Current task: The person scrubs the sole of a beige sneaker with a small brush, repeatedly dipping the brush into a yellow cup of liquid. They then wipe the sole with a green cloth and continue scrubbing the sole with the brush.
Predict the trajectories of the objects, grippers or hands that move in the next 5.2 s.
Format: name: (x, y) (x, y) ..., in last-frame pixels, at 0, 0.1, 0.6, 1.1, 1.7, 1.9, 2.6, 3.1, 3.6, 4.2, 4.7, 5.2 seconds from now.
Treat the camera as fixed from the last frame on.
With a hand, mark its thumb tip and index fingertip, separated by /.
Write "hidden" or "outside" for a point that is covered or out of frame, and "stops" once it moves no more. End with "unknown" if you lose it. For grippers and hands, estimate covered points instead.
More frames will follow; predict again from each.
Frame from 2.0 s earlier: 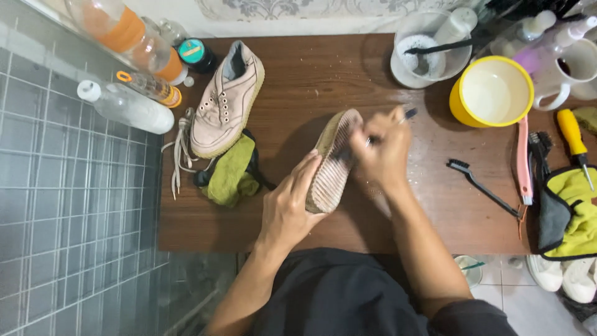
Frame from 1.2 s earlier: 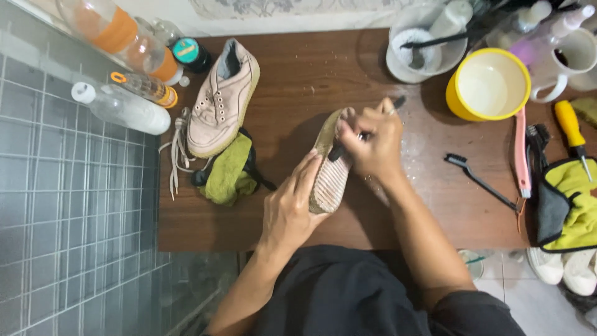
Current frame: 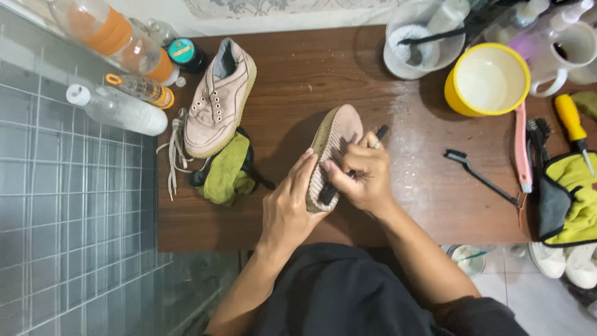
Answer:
small black scrubbing brush: (354, 165) (370, 145) (362, 170) (388, 141) (379, 141) (356, 165) (377, 122) (365, 134) (354, 151) (366, 133) (371, 147) (386, 145)
right hand: (332, 155)/(353, 170) (344, 144)/(362, 160) (339, 161)/(358, 177) (362, 137)/(378, 156) (354, 137)/(371, 159) (335, 148)/(356, 172) (347, 118)/(365, 138) (340, 133)/(358, 151) (328, 148)/(346, 162) (330, 141)/(353, 160) (345, 149)/(362, 166) (361, 146)/(373, 167)

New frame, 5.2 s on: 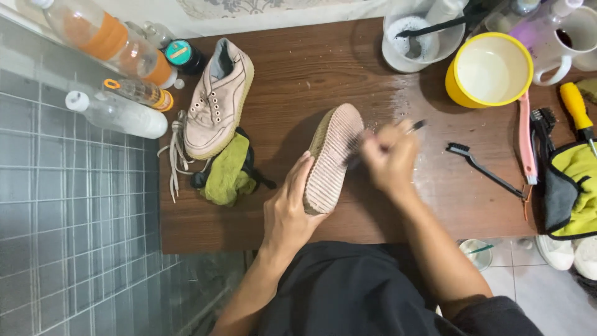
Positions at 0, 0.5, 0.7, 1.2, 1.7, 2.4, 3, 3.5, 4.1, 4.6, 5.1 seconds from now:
beige sneaker: (331, 158) (330, 161) (325, 161) (320, 159) (320, 162) (323, 167) (322, 165) (302, 143) (304, 149) (309, 130) (308, 124)
small black scrubbing brush: (385, 143) (370, 152) (385, 136) (392, 115) (381, 112) (377, 110) (368, 131) (443, 130) (460, 54) (437, 48) (437, 50)
left hand: (331, 205)/(313, 158) (328, 207)/(307, 162) (321, 207)/(298, 165) (315, 206)/(291, 164) (314, 209)/(292, 169) (319, 209)/(299, 169) (320, 207)/(302, 166) (298, 174)/(272, 140) (296, 186)/(274, 146) (287, 172)/(287, 140) (274, 166)/(290, 132)
right hand: (360, 144)/(372, 166) (352, 143)/(363, 162) (358, 133)/(367, 150) (372, 114)/(380, 128) (364, 106)/(373, 120) (347, 108)/(355, 117) (338, 137)/(345, 145) (435, 125)/(430, 136) (457, 63)/(444, 47) (447, 70)/(450, 50) (322, 196)/(321, 189)

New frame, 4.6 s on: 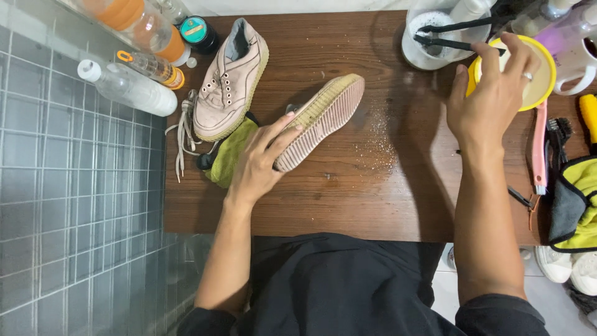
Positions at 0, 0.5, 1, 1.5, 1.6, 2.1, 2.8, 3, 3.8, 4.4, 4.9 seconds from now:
beige sneaker: (319, 119) (319, 113) (320, 109) (317, 105) (318, 102) (312, 104) (277, 112) (266, 111) (276, 115) (301, 121) (308, 120)
green cloth with dark backing: (229, 154) (229, 154) (213, 157) (272, 224) (268, 224) (300, 190) (354, 117) (314, 152) (365, 35) (428, 108) (382, 176)
left hand: (293, 160)/(296, 128) (281, 153)/(300, 120) (279, 149)/(305, 109) (283, 148)/(303, 101) (282, 147)/(301, 96) (285, 150)/(290, 96) (272, 159)/(245, 119) (264, 162)/(228, 127) (277, 162)/(242, 137) (296, 168)/(276, 134) (298, 165)/(288, 135)
right hand: (468, 68)/(473, 47) (327, 188)/(327, 180) (245, 190)/(251, 183) (275, 244)/(278, 233) (271, 236)/(268, 235) (305, 198)/(286, 181) (347, 139)/(332, 117) (294, 189)/(282, 166) (341, 54)/(345, 26) (397, 122)/(409, 97) (363, 189)/(358, 175)

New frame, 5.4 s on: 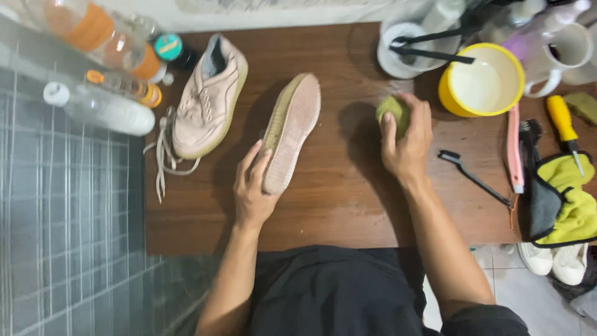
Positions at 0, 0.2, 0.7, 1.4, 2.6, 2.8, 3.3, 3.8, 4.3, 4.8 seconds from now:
green cloth with dark backing: (392, 115) (357, 145) (306, 162) (306, 163) (355, 128) (346, 131) (347, 113) (336, 113) (326, 122) (322, 141)
right hand: (388, 115)/(397, 95) (352, 146)/(361, 120) (300, 176)/(303, 167) (304, 181)/(309, 176) (350, 124)/(352, 111) (340, 125)/(337, 111) (341, 100)/(341, 88) (332, 106)/(327, 89) (328, 111)/(326, 91) (319, 133)/(319, 123)

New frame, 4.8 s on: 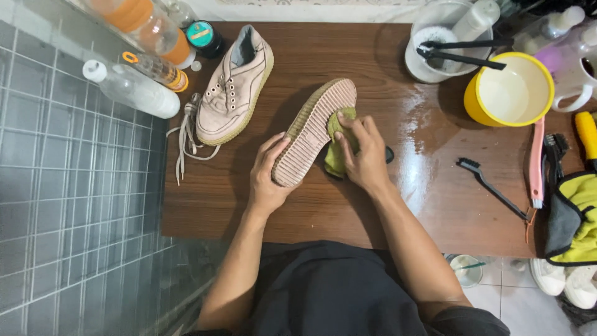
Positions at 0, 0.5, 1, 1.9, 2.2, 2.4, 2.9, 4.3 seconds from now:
beige sneaker: (312, 131) (312, 130) (313, 130) (336, 90) (334, 87) (335, 92) (339, 92) (321, 129)
green cloth with dark backing: (341, 142) (330, 157) (338, 174) (347, 137) (346, 139) (336, 148) (323, 155) (402, 125)
left hand: (301, 179)/(287, 139) (302, 179)/(286, 139) (303, 181)/(287, 140) (318, 137)/(312, 95) (317, 136)/(312, 94) (316, 135)/(313, 94) (320, 137)/(313, 98) (297, 172)/(291, 126)
right hand: (339, 134)/(340, 124) (325, 159)/(325, 152) (347, 146)/(332, 147) (340, 128)/(343, 115) (345, 134)/(347, 129) (335, 132)/(334, 127) (318, 150)/(321, 141) (418, 107)/(416, 102)

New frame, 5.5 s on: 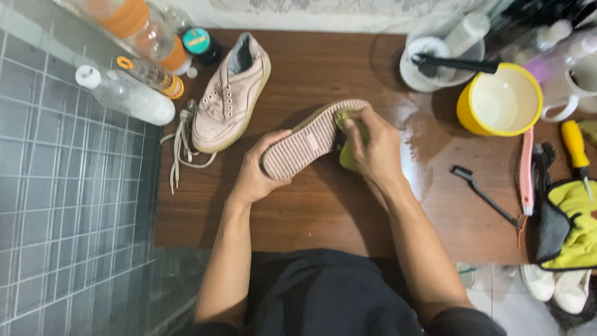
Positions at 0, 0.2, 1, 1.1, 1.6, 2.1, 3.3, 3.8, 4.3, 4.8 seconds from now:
beige sneaker: (315, 138) (314, 140) (319, 137) (322, 134) (317, 136) (307, 129) (327, 140) (314, 136) (306, 127) (307, 127)
green cloth with dark backing: (350, 140) (372, 126) (285, 152) (294, 160) (288, 207) (272, 195) (256, 177) stops
left hand: (293, 180)/(288, 132) (294, 181)/(287, 135) (297, 176)/(287, 135) (296, 172)/(287, 135) (296, 178)/(286, 131) (291, 163)/(279, 115) (300, 133)/(348, 130) (297, 124)/(316, 119) (287, 120)/(316, 111) (287, 129)/(325, 120)
right hand: (352, 118)/(353, 115) (379, 110)/(380, 101) (290, 163)/(287, 155) (294, 161)/(292, 145) (287, 225)/(293, 219) (261, 214)/(250, 189) (317, 205)/(371, 152) (318, 200)/(361, 149) (324, 198)/(355, 152) (323, 198)/(347, 152)

